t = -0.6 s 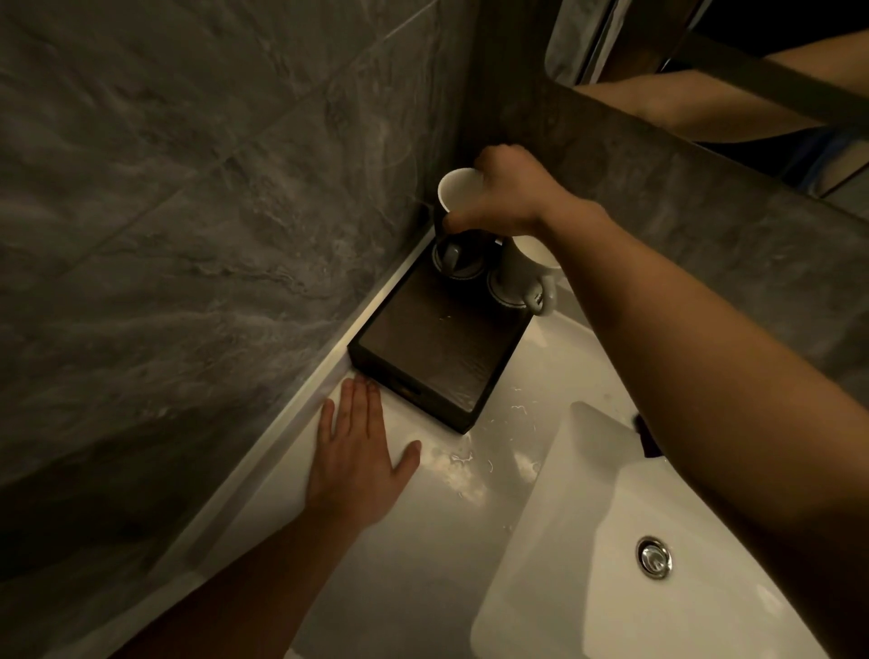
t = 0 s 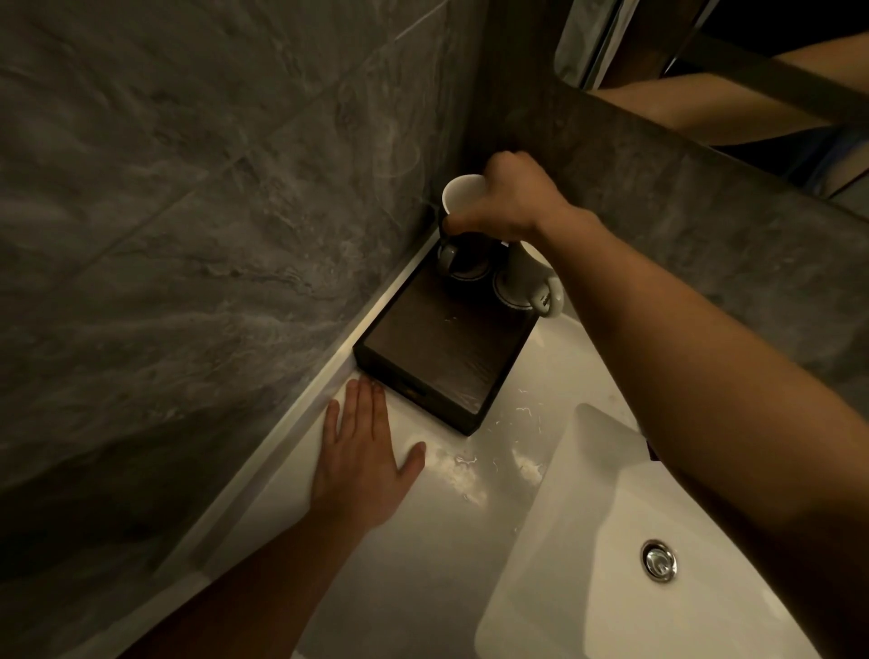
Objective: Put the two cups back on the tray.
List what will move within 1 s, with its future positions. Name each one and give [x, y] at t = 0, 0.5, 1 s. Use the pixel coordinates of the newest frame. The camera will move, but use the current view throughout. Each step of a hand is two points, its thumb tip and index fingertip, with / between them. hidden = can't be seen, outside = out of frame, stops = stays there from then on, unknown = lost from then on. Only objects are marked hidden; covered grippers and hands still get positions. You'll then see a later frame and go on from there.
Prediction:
right hand: [443, 229]/[478, 197] [438, 217]/[489, 175] [526, 265]/[545, 197]

